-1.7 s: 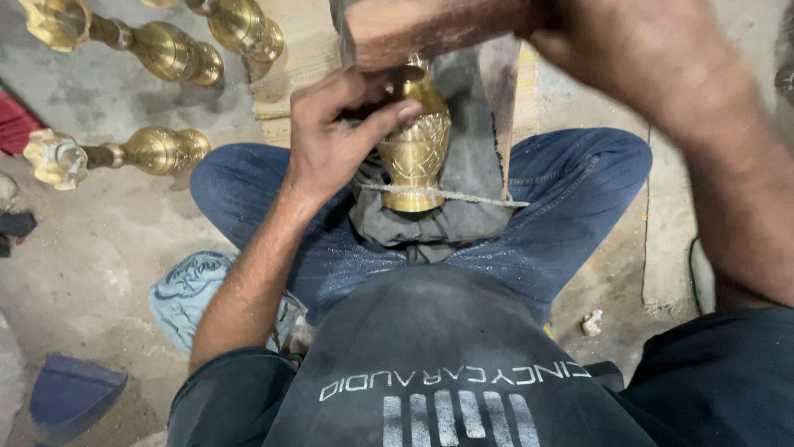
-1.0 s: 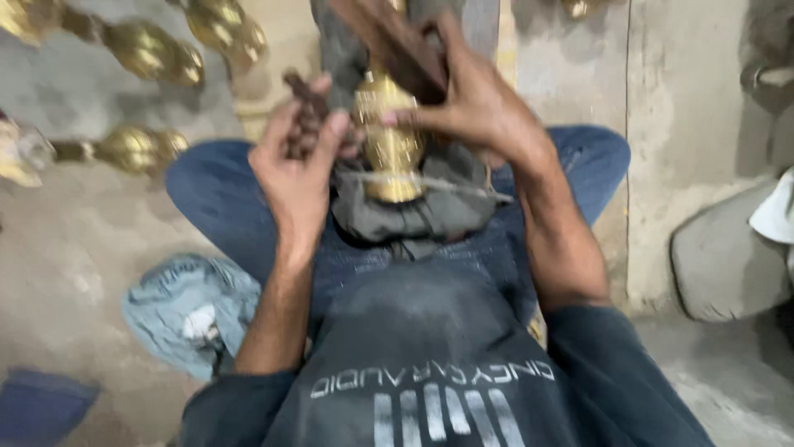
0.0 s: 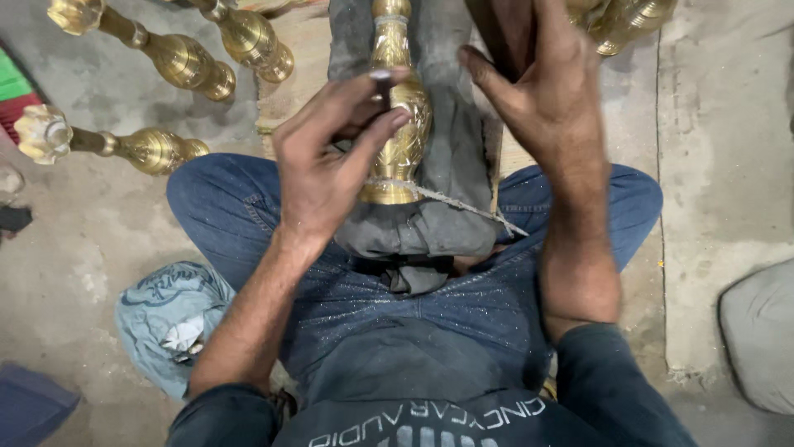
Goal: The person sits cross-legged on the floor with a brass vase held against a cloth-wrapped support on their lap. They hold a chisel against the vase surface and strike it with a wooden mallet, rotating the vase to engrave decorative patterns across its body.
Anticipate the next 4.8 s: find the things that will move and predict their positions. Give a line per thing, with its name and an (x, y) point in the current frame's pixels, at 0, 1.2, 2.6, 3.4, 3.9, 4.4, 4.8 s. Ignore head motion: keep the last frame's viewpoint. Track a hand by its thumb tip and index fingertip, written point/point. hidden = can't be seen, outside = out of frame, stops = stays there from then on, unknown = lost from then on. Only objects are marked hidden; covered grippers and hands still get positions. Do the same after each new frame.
dark metal chisel: (383, 94) (415, 58) (402, 51) (396, 59) (400, 52) stops
wooden block mallet: (506, 27) (496, 16) (469, 12) (453, 26) (484, 6) (500, 9) (502, 7)
left hand: (399, 121)/(389, 79) (416, 87)/(414, 42) (407, 76)/(402, 37) (403, 78)/(400, 37) stops
right hand: (470, 62)/outside (524, 35)/outside (494, 24)/outside (477, 25)/(492, 2) (467, 28)/(491, 7) (481, 21)/(497, 4) (477, 29)/(497, 27)

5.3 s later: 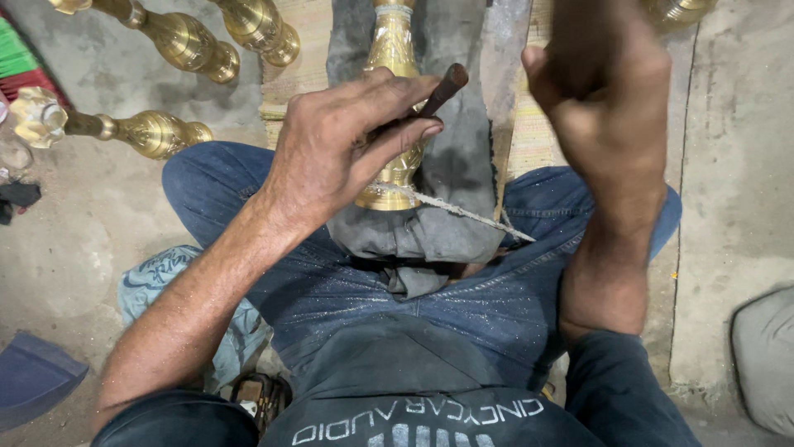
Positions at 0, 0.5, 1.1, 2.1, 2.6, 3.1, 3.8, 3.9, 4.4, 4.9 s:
wooden block mallet: (586, 37) (516, 50) (580, 36) (520, 61) (532, 50) (655, 46) (596, 48) (521, 58) (610, 43) (611, 48)
left hand: (434, 137)/(424, 98) (441, 130)/(439, 80) (443, 130)/(440, 84) (438, 135)/(439, 86) (439, 122)/(433, 76) (434, 122)/(437, 73) stops
right hand: (541, 65)/(573, 41) (550, 58)/(587, 27) (549, 74)/(575, 47) (554, 68)/(579, 40) (569, 61)/(580, 25) (566, 54)/(598, 40) (547, 68)/(578, 36) (547, 70)/(574, 34) (540, 54)/(564, 49) (544, 58)/(569, 38)

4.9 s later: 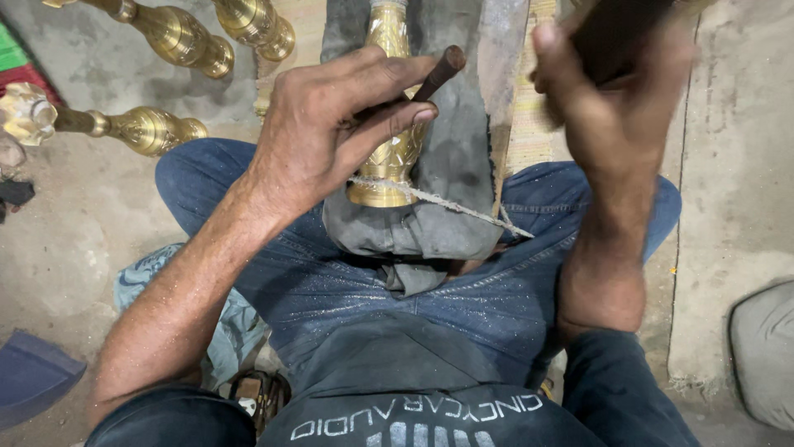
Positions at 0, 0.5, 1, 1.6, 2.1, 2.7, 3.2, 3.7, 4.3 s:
dark metal chisel: (429, 84) (430, 86) (425, 91) (420, 96) (421, 94) (325, 23) outside outside (273, 20)
wooden block mallet: (618, 35) (596, 38) (510, 46) (500, 52) (574, 36) (514, 60) outside outside outside
left hand: (428, 119)/(430, 65) (426, 120)/(426, 81) (429, 121)/(428, 75) (422, 120)/(428, 74) (414, 123)/(416, 86) (419, 116)/(444, 76) outside outside (308, 32)/outside
right hand: (544, 48)/(571, 24) (559, 48)/(579, 35) (563, 51)/(594, 13) (548, 60)/(579, 29) (561, 85)/(570, 51) (557, 52)/(596, 12) (543, 16)/outside outside (523, 22)/outside

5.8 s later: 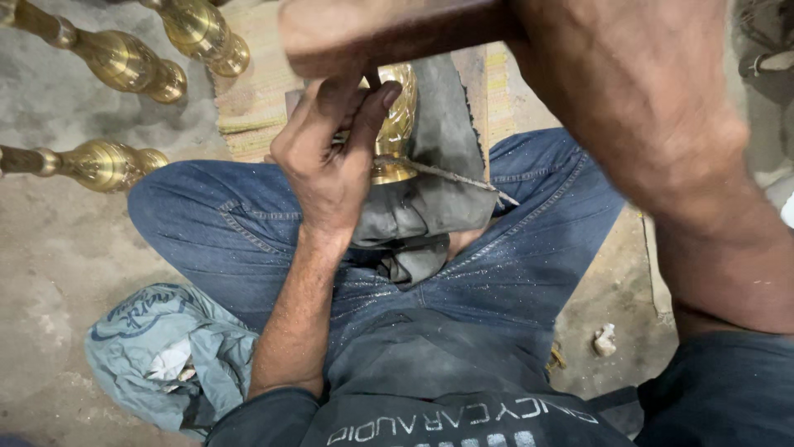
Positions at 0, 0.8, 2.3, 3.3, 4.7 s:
dark metal chisel: (373, 79) (371, 63) (362, 59) (346, 71) (337, 77)
wooden block mallet: (416, 27) (526, 18) hidden (413, 24) (422, 29)
left hand: (389, 95)/(367, 59) (385, 91)/(368, 55) (377, 91)/(348, 47) (360, 92)/(335, 56) (348, 103)/(329, 62)
right hand: (545, 22)/(546, 2) (540, 31)/(546, 20) (519, 39)/(544, 37) (487, 36)/(503, 23) (477, 53)/(485, 46)

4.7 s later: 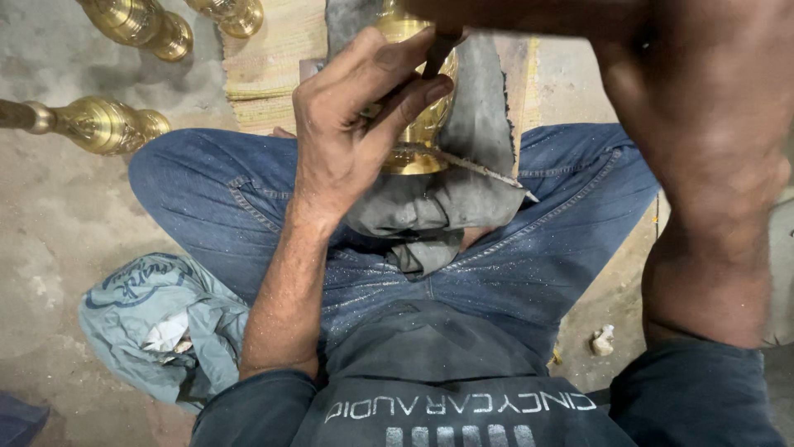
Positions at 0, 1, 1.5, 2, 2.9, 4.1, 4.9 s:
engraved brass vase: (417, 68) (417, 68) (417, 68) (397, 64) (397, 54) stops
dark metal chisel: (434, 60) (424, 63) (421, 79) (284, 56) (467, 61) (472, 65) (460, 74)
wooden block mallet: (540, 12) (504, 13) (489, 13) outside (527, 6) (589, 21) (534, 30)
left hand: (439, 90)/(432, 41) (425, 93)/(419, 44) (416, 101)/(418, 62) (313, 68)/(298, 37) (465, 101)/(467, 57) (468, 102)/(466, 61) (461, 101)/(457, 63)
right hand: (602, 47)/(616, 40) (579, 58)/(589, 34) (570, 40)/outside (395, 77)/outside (562, 48)/outside (588, 50)/(612, 11) (564, 39)/(602, 17)

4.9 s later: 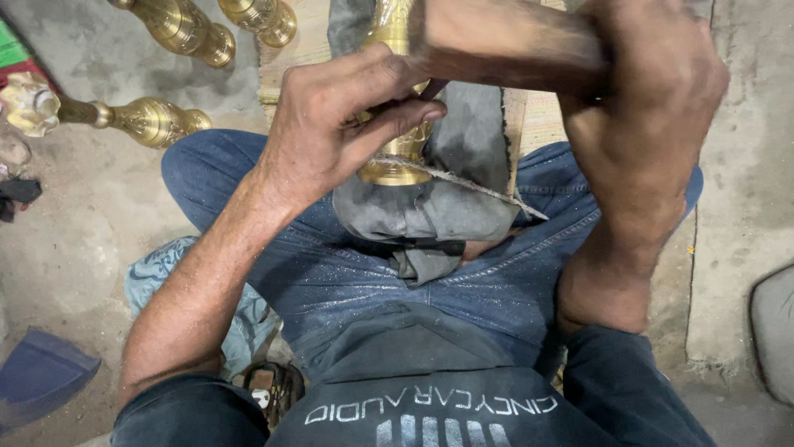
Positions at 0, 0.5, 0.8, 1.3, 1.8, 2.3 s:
dark metal chisel: (431, 91) (429, 78) (426, 87) (424, 83) (428, 74) (418, 81)
wooden block mallet: (519, 45) (613, 33) (507, 44) (525, 41) (614, 38) (509, 37)
left hand: (433, 119)/(426, 79) (425, 116)/(425, 66) (426, 114)/(423, 67) (423, 113)/(420, 69) (423, 112)/(420, 68) (420, 106)/(417, 62)
right hand: (556, 54)/(592, 31) (566, 46)/(579, 17) (560, 65)/(575, 19) (570, 62)/(599, 28) (555, 62)/(597, 45) (554, 60)/(564, 2)

